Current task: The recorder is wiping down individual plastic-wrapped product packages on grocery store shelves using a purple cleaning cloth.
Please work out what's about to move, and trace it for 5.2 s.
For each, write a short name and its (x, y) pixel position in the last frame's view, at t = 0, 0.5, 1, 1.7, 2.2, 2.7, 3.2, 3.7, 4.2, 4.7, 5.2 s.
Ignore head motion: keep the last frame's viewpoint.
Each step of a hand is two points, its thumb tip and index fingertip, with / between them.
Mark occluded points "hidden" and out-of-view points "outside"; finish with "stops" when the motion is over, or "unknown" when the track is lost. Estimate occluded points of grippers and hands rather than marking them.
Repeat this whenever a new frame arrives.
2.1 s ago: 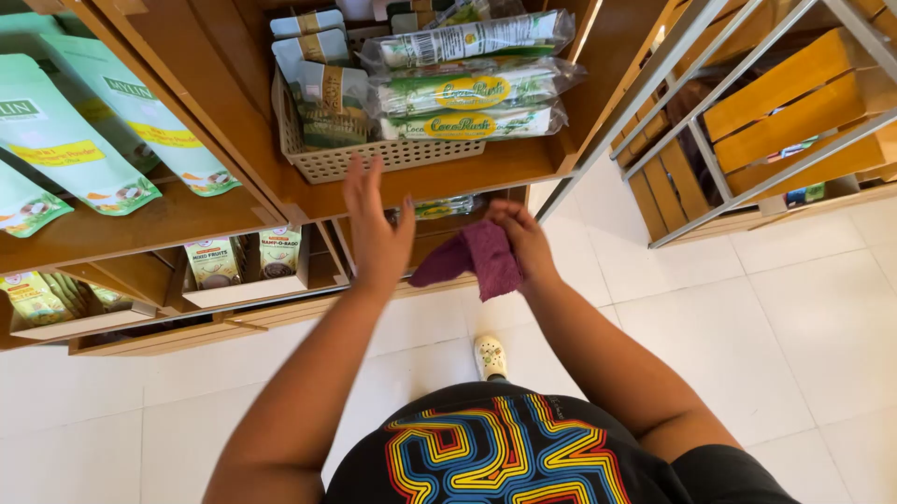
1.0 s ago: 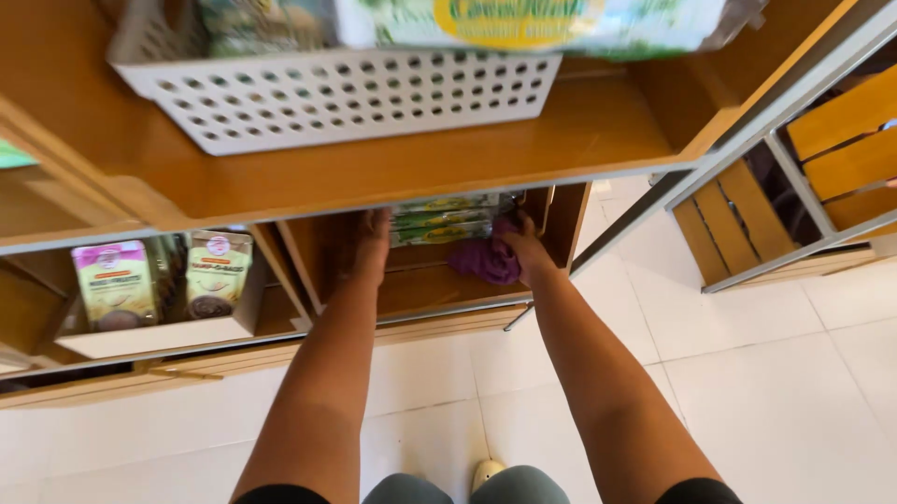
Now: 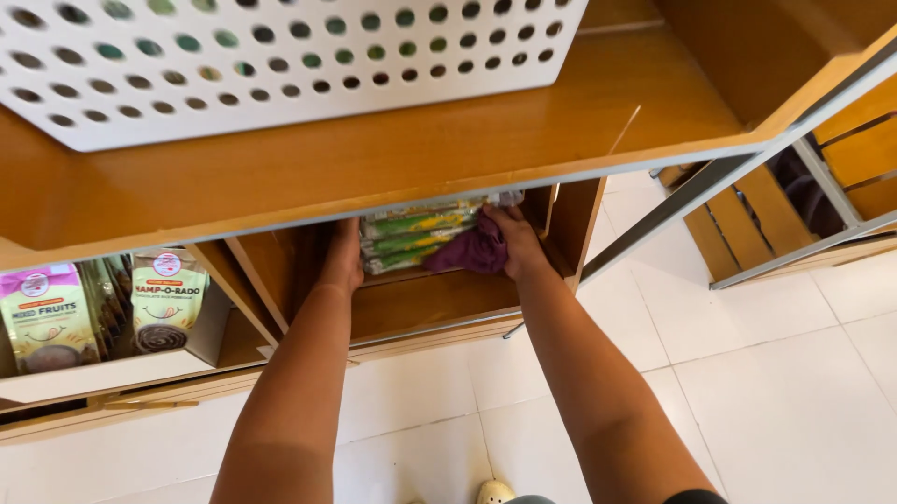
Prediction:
purple cleaning cloth: (474, 249) (510, 439) outside outside outside outside outside (425, 414) (480, 270) (468, 195) (464, 203)
tall stack of CocoRush packages: (423, 234) (447, 369) (519, 418) outside outside outside outside stops
small stack of CocoRush packages: hidden hidden hidden (425, 240) (425, 240) (425, 240) (425, 240) (425, 240) (425, 240) (431, 168) (425, 182)
left hand: (352, 204)/(346, 212) (344, 387)/(336, 357) outside/(162, 373) unknown
right hand: (489, 208)/(489, 195) (545, 389)/(541, 359) unknown

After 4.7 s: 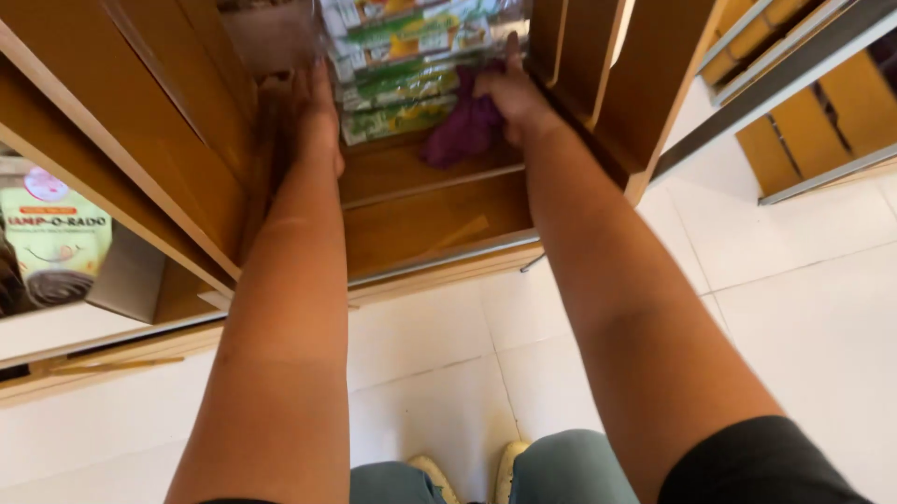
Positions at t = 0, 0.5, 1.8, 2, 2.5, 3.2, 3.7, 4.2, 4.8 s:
purple cleaning cloth: (467, 123) (462, 132) (501, 379) outside hidden hidden hidden hidden (360, 450)
small stack of CocoRush packages: (413, 67) (407, 87) (398, 336) hidden hidden hidden hidden hidden hidden
left hand: (317, 68)/(296, 69) (335, 60)/(289, 60) (285, 366)/(255, 348) (87, 489)/(9, 470) unknown
right hand: (479, 89)/(512, 38) (472, 97)/(483, 38) (542, 359)/(562, 277) (653, 494)/(687, 304) unknown

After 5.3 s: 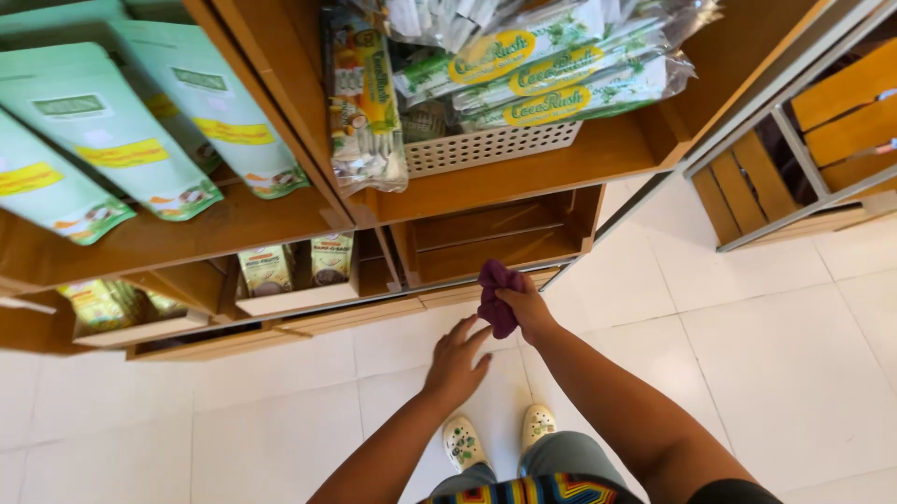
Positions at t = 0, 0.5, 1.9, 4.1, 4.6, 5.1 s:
purple cleaning cloth: (498, 297) (523, 259) (511, 284) hidden (502, 219) (534, 315)
yellow-green CocoRush package bundle: hidden (495, 191) (484, 281) (436, 262) (437, 252) (452, 307)
left hand: (490, 356)/(491, 327) (476, 244)/(479, 230) (483, 317)/(458, 283) (446, 281)/(430, 265) (437, 251)/(423, 243) (459, 333)/(441, 314)
right hand: (501, 288)/(502, 274) (540, 255)/(530, 242) (497, 284)/(492, 268) (435, 225)/(434, 215) (499, 244)/(499, 231) (548, 305)/(533, 290)

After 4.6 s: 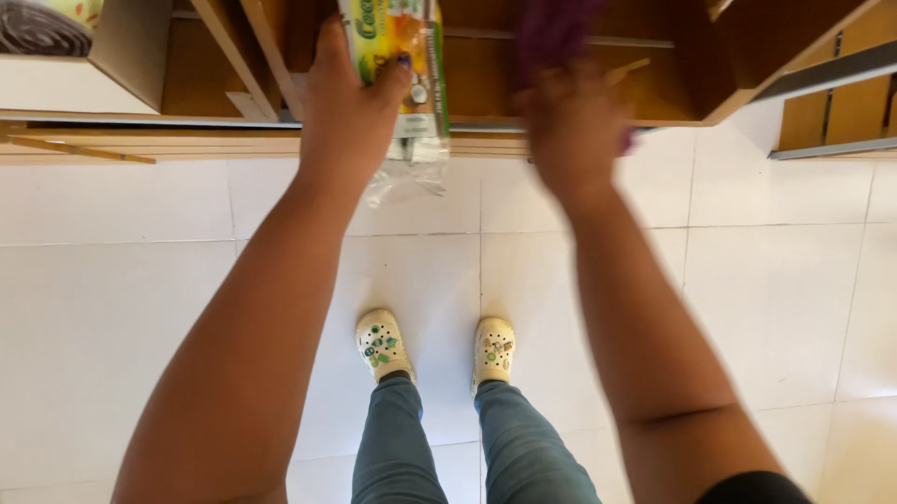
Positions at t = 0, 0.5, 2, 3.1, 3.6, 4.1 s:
purple cleaning cloth: (558, 42) (570, 284) hidden hidden hidden hidden
yellow-green CocoRush package bundle: (399, 70) (401, 210) hidden hidden hidden hidden
left hand: (401, 63)/(370, 31) (401, 274)/(372, 216) unknown
right hand: (529, 98)/(539, 70) (620, 283)/(581, 225) unknown

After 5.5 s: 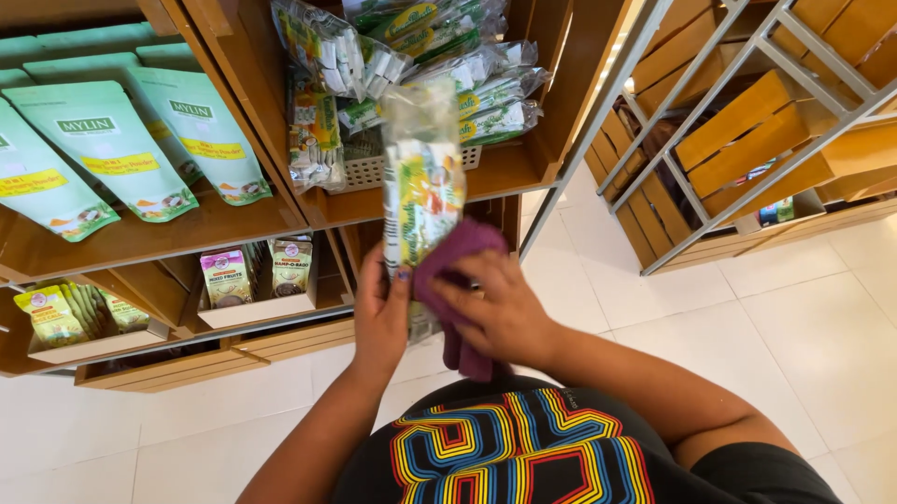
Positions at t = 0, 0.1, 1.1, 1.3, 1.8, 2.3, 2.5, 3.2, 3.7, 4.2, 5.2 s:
purple cleaning cloth: (462, 284) (487, 233) (513, 279) (525, 284) (510, 335) (502, 309) (505, 274) (504, 249) (484, 268) (527, 229) (486, 285)
yellow-green CocoRush package bundle: (423, 210) (448, 239) (412, 210) (438, 194) (430, 232) (398, 220) (396, 220) (458, 255) (453, 250) (466, 263) (437, 237)
left hand: (405, 271)/(399, 242) (431, 285)/(422, 254) (429, 286)/(411, 241) (440, 293)/(424, 244) (425, 284)/(430, 252) (399, 281)/(408, 228) (399, 280)/(403, 229) (440, 303)/(423, 248) (439, 301)/(419, 247) (456, 314)/(434, 252) (447, 301)/(403, 236)
right hand: (458, 319)/(435, 285) (465, 268)/(451, 225) (494, 291)/(493, 229) (512, 283)/(498, 238) (502, 289)/(466, 291) (505, 288)/(484, 266) (524, 278)/(508, 239) (499, 283)/(489, 244) (488, 304)/(474, 271) (520, 253)/(515, 206) (459, 312)/(481, 235)

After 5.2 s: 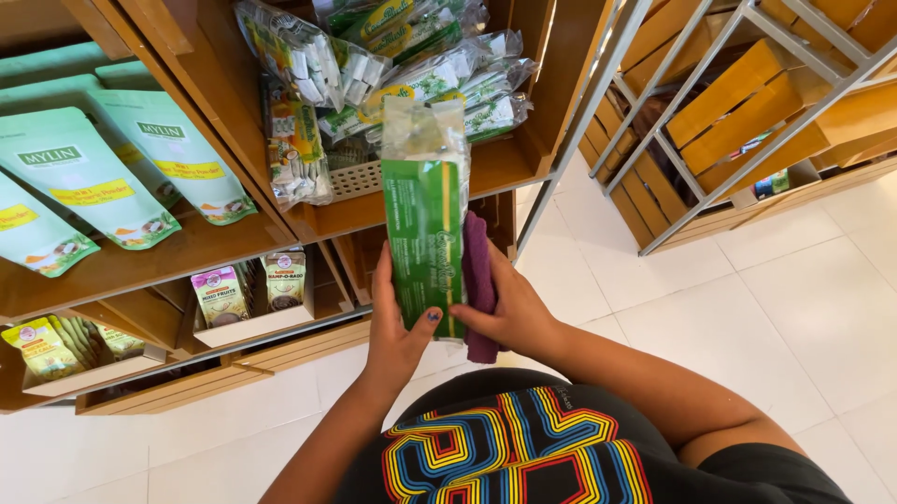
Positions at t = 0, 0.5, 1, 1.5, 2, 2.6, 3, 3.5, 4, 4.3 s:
purple cleaning cloth: (479, 284) (490, 288) (492, 285) (490, 278) (504, 201) (476, 290) (486, 321) (492, 330) (488, 343) (491, 355)
yellow-green CocoRush package bundle: (425, 238) (435, 240) (436, 241) (428, 240) (450, 256) (430, 228) (472, 232) (475, 248) (440, 297) (428, 307)
left hand: (439, 306)/(389, 240) (435, 307)/(413, 259) (432, 305)/(411, 258) (422, 301)/(405, 258) (438, 317)/(423, 268) (432, 307)/(405, 259) (467, 332)/(464, 279) (429, 330)/(389, 267) (405, 344)/(385, 299) (403, 336)/(392, 297)
right hand: (454, 314)/(470, 232) (466, 304)/(475, 236) (467, 301)/(476, 236) (475, 293)/(484, 237) (497, 235)/(483, 194) (461, 296)/(466, 237) (493, 255)/(471, 246) (500, 261)/(469, 258) (495, 294)/(496, 283) (479, 336)/(498, 290)

